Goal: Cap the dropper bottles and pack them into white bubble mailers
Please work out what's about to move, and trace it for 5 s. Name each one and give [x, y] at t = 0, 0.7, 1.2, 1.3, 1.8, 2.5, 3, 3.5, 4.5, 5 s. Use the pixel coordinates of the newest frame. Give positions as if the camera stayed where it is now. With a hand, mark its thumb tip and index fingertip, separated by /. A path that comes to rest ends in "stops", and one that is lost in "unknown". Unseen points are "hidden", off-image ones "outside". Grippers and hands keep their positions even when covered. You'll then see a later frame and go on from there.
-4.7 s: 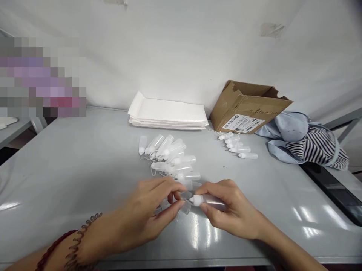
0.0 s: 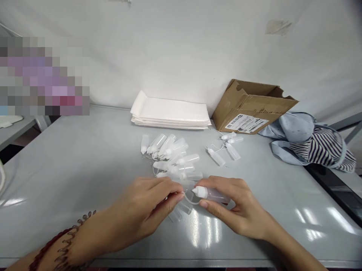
translucent dropper bottle: [210, 194] [210, 195] [206, 204] [205, 207] [205, 196] [207, 206] [206, 208] [144, 135] [126, 156] [126, 156]
translucent dropper bottle: [217, 157] [217, 157] [217, 157] [217, 157] [217, 157] [217, 157] [217, 157] [217, 159] [210, 166] [212, 168]
right hand: [202, 203]/[194, 191] [202, 207]/[190, 195] [198, 214]/[199, 222] [197, 216]/[204, 228] [198, 203]/[193, 201] [199, 211]/[198, 215] [199, 214]/[198, 217] [213, 163]/[214, 159] [215, 167]/[205, 180] [219, 167]/[208, 179]

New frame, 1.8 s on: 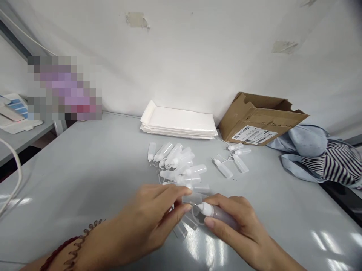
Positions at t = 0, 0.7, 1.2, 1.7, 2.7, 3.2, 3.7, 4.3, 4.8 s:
translucent dropper bottle: [217, 214] [219, 224] [216, 225] [154, 144] [135, 164] stops
translucent dropper bottle: [223, 169] [223, 169] [223, 169] [225, 171] [218, 180] [221, 182] [221, 184] [214, 196] [212, 198]
left hand: [185, 204]/[192, 197] [184, 217]/[192, 229] [184, 225]/[188, 236] [149, 159]/[145, 167] [178, 185]/[179, 173] [185, 202]/[189, 199] [188, 202]/[191, 207] [184, 197]/[183, 208] [184, 203]/[187, 211]
right hand: [206, 218]/[200, 216] [208, 228]/[206, 232] [207, 231]/[205, 235] [220, 176]/[221, 171] [224, 180]/[213, 193] [228, 181]/[216, 193] [228, 183]/[215, 198] [218, 194]/[209, 198] [217, 195]/[206, 198]

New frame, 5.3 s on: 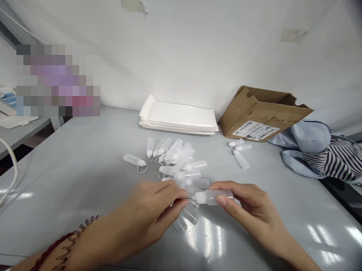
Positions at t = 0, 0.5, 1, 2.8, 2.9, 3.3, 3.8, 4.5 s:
translucent dropper bottle: [214, 197] [211, 203] [215, 199] [210, 200] [210, 199] [215, 193] [211, 197] [167, 148]
left hand: [184, 201]/[187, 209] [184, 207]/[183, 219] [186, 204]/[192, 201] [178, 205]/[182, 210] [178, 204]/[185, 211] [183, 198]/[186, 194] [177, 201]/[184, 211] [156, 167]/[151, 183]
right hand: [216, 196]/[205, 196] [211, 203]/[199, 199] [215, 193]/[203, 197] [210, 196]/[201, 199] [209, 197]/[201, 200] [215, 196]/[206, 191] [211, 197]/[204, 194] [244, 165]/[236, 160]

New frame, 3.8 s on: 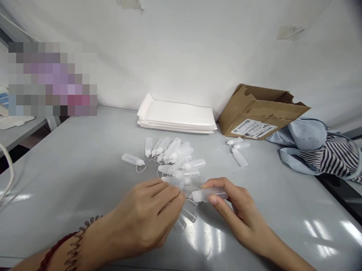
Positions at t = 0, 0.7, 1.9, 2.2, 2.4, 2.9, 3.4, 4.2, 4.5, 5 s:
translucent dropper bottle: [209, 195] [165, 147] [146, 169] stops
translucent dropper bottle: [239, 157] [239, 157] [228, 162] [223, 177] [221, 181] [212, 189] [210, 192] [210, 192] [211, 192] [210, 196]
left hand: [176, 199]/[182, 210] [154, 166]/[149, 182] [173, 185]/[175, 184] [185, 207]/[189, 193] [184, 205]/[187, 208] [181, 193]/[189, 196] [182, 195]/[190, 194] [182, 196]/[190, 194] [182, 196]/[190, 195] [184, 198]/[188, 198]
right hand: [210, 195]/[202, 192] [242, 163]/[234, 158] [228, 166]/[230, 160] [221, 179]/[223, 172] [219, 184]/[219, 175] [225, 191]/[211, 186] [219, 198]/[204, 192] [219, 196]/[206, 190] [220, 197]/[206, 190] [221, 208]/[201, 194]

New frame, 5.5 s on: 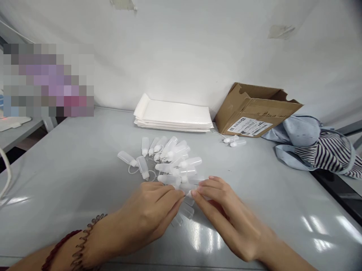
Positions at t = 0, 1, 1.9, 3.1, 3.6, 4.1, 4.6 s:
translucent dropper bottle: [201, 194] [203, 192] [201, 195] [203, 191] [163, 155] [140, 169] [140, 169]
left hand: [182, 197]/[184, 202] [179, 196]/[184, 200] [175, 197]/[180, 207] [181, 195]/[184, 194] [146, 164]/[145, 176] [156, 174]/[144, 190] [163, 172]/[144, 193]
right hand: [209, 206]/[191, 195] [217, 199]/[197, 192] [209, 202]/[194, 196] [211, 195]/[197, 190] [212, 169]/[214, 155] [231, 155]/[232, 141] [236, 153]/[232, 143]

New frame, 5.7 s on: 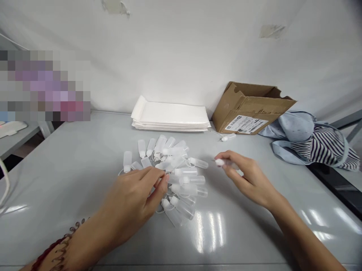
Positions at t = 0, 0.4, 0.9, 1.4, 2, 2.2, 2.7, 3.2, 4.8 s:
translucent dropper bottle: [226, 163] [226, 193] [215, 190] [207, 195] [203, 203] [204, 203] [204, 202] [204, 203] [205, 211]
left hand: [164, 177]/[161, 185] [182, 207]/[191, 187] [175, 203]/[178, 211] [175, 194]/[181, 195] [179, 202]/[186, 205] stops
right hand: [225, 164]/[217, 162] [217, 202]/[219, 210] [209, 193]/[202, 197] [203, 195]/[196, 194] [195, 207]/[192, 206] [196, 207]/[193, 205] [198, 208]/[195, 206] [197, 207]/[194, 206] [196, 215]/[192, 217]

